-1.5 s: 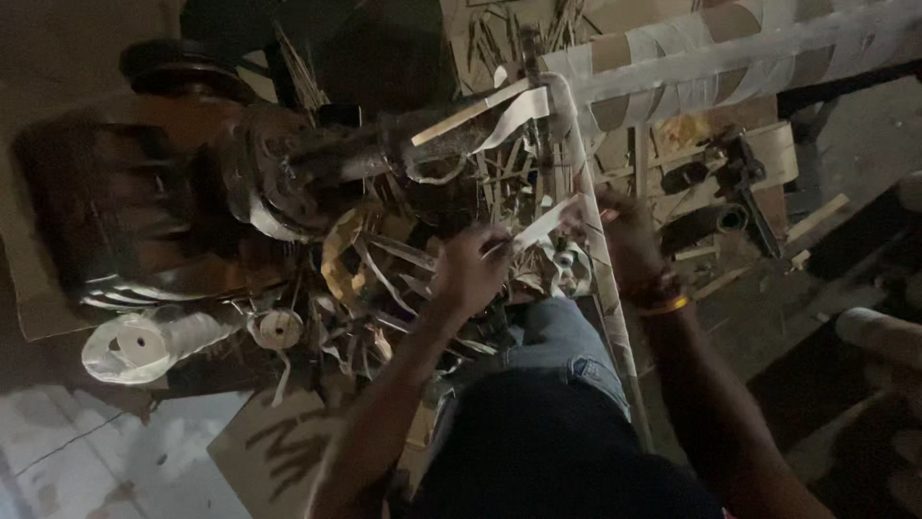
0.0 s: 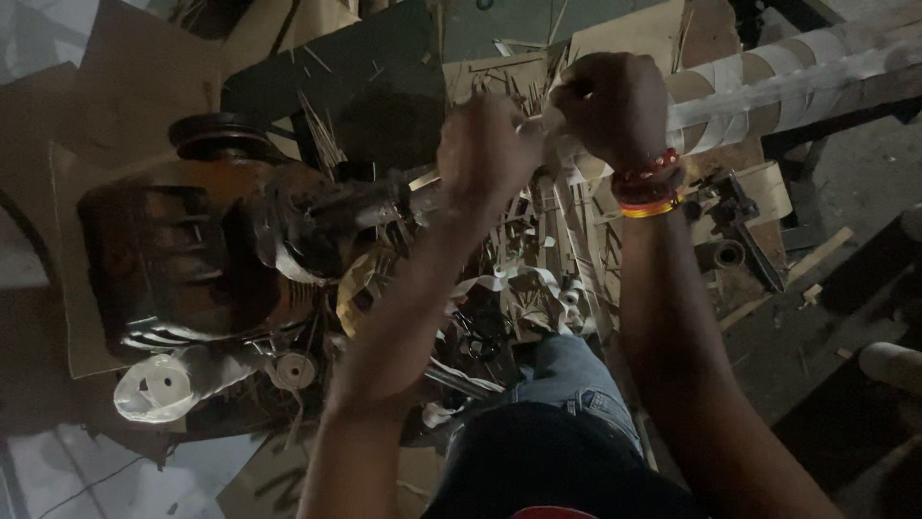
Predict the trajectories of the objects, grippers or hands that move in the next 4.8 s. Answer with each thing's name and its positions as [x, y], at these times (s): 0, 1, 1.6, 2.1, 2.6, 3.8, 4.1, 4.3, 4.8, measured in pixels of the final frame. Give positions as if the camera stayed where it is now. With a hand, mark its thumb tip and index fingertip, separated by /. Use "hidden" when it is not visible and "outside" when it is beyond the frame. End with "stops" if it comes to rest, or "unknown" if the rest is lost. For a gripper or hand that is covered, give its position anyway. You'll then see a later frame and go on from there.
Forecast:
white cloth tape strip: [545, 124] [531, 140] [568, 129] [544, 97] [579, 97] [588, 104] [585, 107] [595, 96] [596, 77]
long thin wooden strip: [594, 274] [586, 278] [606, 274] [604, 213] stops
left hand: [531, 127]/[521, 133] [503, 173]/[496, 156] [492, 149]/[501, 135] [515, 105]/[511, 93] [586, 77]/[590, 76] [586, 99]/[579, 83] [595, 84]/[594, 64] [603, 75]/[616, 60] [598, 65]/[603, 54]
right hand: [563, 86]/[570, 87] [554, 189]/[564, 188] [583, 168]/[585, 173] [596, 51]/[622, 6] [629, 60]/[636, 15] [438, 195]/[444, 176] [444, 254]/[454, 243] [575, 216]/[567, 212] [631, 100]/[610, 88]

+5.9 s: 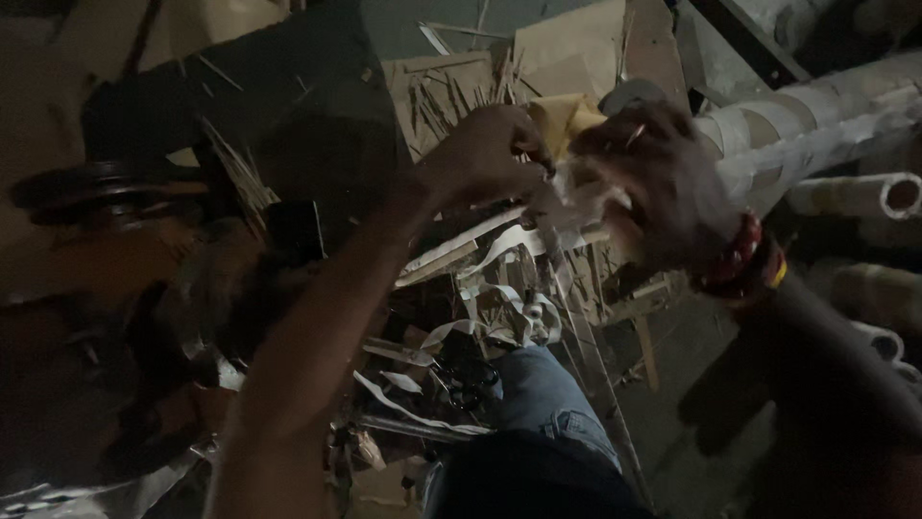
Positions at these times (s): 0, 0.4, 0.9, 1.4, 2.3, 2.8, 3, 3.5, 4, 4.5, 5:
white cloth tape strip: [559, 190] [547, 216] [504, 245] [513, 236] [530, 218] [556, 229] [540, 241] [525, 229] [528, 222] [527, 214] [539, 223]
left hand: [538, 187]/[536, 168] [508, 187]/[518, 172] [467, 266]/[462, 243] [491, 252]/[485, 246] [538, 183]/[527, 161] [566, 222]/[585, 204] [577, 214]/[573, 198] [545, 207]/[543, 187] [551, 199]/[551, 178] [555, 191]/[551, 171] [569, 200]/[570, 182]
right hand: [609, 200]/[587, 151] [603, 224]/[577, 185] [542, 251]/[528, 224] [541, 216]/[540, 189] [401, 318]/[401, 298] [399, 372]/[399, 370] [489, 415]/[486, 413] [550, 289]/[531, 270] [571, 291]/[538, 260] [546, 307]/[524, 272] [559, 301]/[527, 270]

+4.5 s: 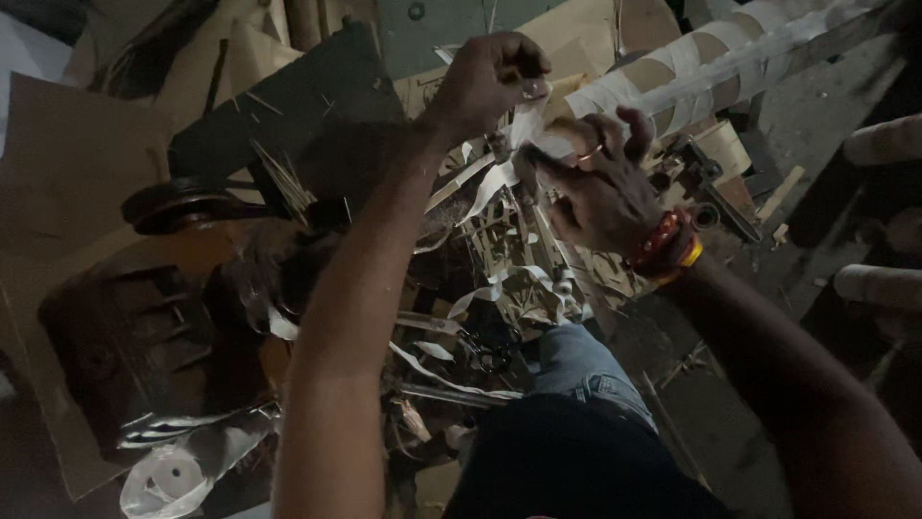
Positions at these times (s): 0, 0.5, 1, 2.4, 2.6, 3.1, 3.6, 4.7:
white cloth tape strip: [526, 123] [539, 129] [529, 140] [529, 135] [527, 146] [521, 143] [518, 144] [486, 123]
long thin wooden strip: [588, 296] [588, 296] [588, 296] [588, 296] [588, 296] [588, 296] [588, 296] [540, 229]
left hand: [546, 93]/[540, 77] [561, 99]/[559, 83] [519, 139]/[515, 126] [507, 132]/[492, 112] [508, 139]/[484, 106] [503, 140]/[472, 96] [499, 134]/[466, 91] [378, 140]/[379, 130]
right hand: [557, 202]/[527, 162] [566, 188]/[526, 152] [570, 187]/[531, 151] [556, 206]/[525, 159] [556, 217]/[535, 170] [546, 222]/[527, 168] [570, 227]/[573, 208] [539, 224]/[528, 250]

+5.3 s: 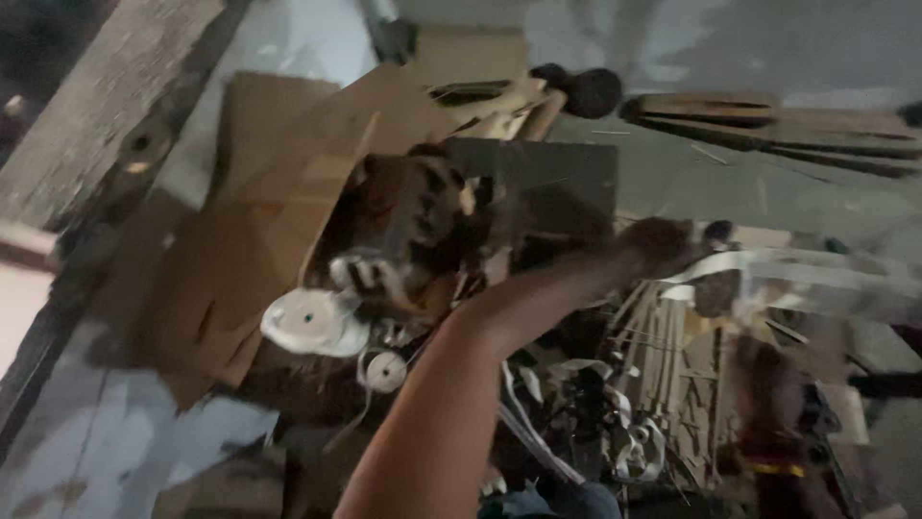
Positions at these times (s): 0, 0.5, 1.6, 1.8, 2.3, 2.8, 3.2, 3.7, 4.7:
long thin wooden strip: [746, 317] [782, 426] [800, 405] [798, 402] [799, 392] [800, 395] [819, 401] [818, 391] [836, 390]
long tape-wrapped roller: [857, 281] [857, 281] [857, 281] [857, 281] [857, 281] [840, 308] [830, 305] [842, 303] [878, 318]
left hand: [722, 250]/[685, 226] [688, 269]/[687, 257] [676, 250]/[684, 245] [674, 247]/[677, 240] [673, 249]/[684, 243] [678, 249]/[684, 244] [675, 242]/[668, 244] [670, 243]/[666, 245] [748, 250]/[756, 249]
right hand: [715, 360]/[723, 378] [767, 469]/[746, 488] [746, 439]/[727, 455] [744, 435]/[724, 449] [750, 429]/[729, 437] [749, 424]/[725, 428] [753, 416]/[736, 415] [750, 415]/[738, 418] [767, 420]/[746, 420]

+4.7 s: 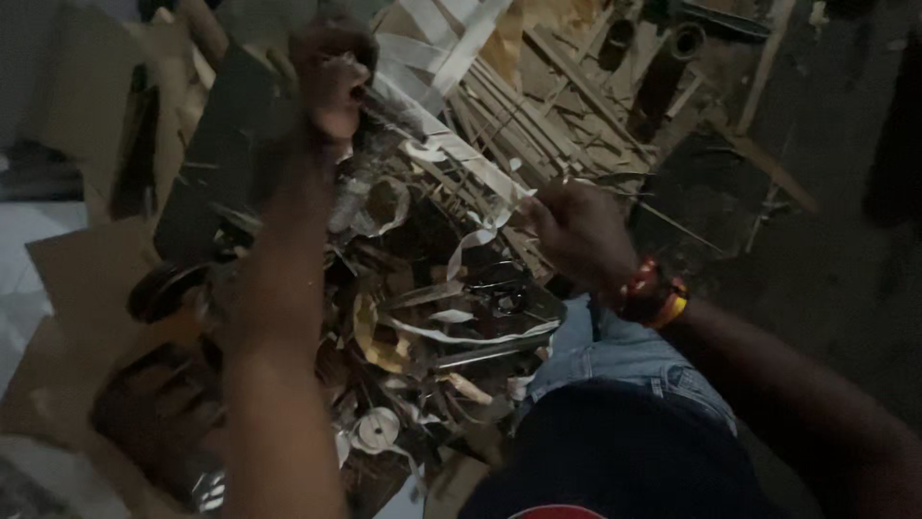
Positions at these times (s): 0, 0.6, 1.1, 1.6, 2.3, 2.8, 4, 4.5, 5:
long thin wooden strip: [493, 176] [472, 164] [470, 132] [429, 88] [449, 92] [464, 95] [465, 100] [469, 91] [457, 91]
long tape-wrapped roller: [447, 32] [437, 29] outside outside [504, 59] outside outside outside outside
left hand: [345, 77]/[347, 65] [337, 60]/[343, 50] [387, 57]/[378, 51] [348, 60]/[338, 67] [333, 49]/[331, 49] [407, 58]/[405, 62] [386, 8]/[382, 24] [387, 10]/[383, 20] [354, 0]/[365, 16]
right hand: [525, 206]/[522, 218] [500, 187]/[507, 200] [476, 142]/[496, 153] [429, 84]/[459, 102] [386, 32]/[420, 55] [465, 106]/[502, 125] [478, 105]/[497, 138] [483, 98]/[499, 135] [466, 89]/[493, 115]

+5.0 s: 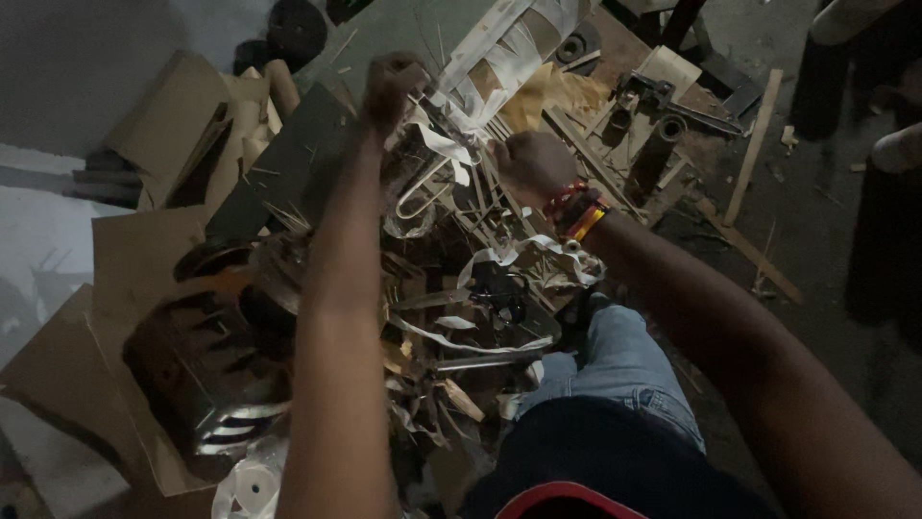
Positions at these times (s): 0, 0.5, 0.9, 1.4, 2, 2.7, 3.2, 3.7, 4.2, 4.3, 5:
long thin wooden strip: [484, 143] [487, 144] [490, 150] [481, 137] [476, 129] [586, 235] stops
long tape-wrapped roller: [519, 36] [519, 45] [531, 50] [541, 47] [567, 32] [544, 74] stops
cardboard tube: hidden hidden hidden hidden hidden hidden hidden [666, 132] [452, 47] [453, 23] [417, 59]
left hand: [418, 73]/[424, 85] [458, 122]/[451, 108] [454, 123]/[452, 99] [448, 96]/[448, 88] [426, 88]/[420, 98] [400, 193]/[407, 158] [418, 182]/[429, 155] [394, 170]/[369, 128] [352, 205]/[368, 183] [352, 203]/[368, 177] [421, 196]/[416, 182]
right hand: [491, 142]/[509, 167] [487, 143]/[507, 168] [484, 143]/[504, 167] [473, 131]/[503, 152] [469, 126]/[502, 153] [647, 123]/[656, 109] [626, 116]/[643, 124] [605, 84]/[610, 81] [519, 112]/[509, 84] [509, 107]/[496, 78] [438, 90]/[404, 60]

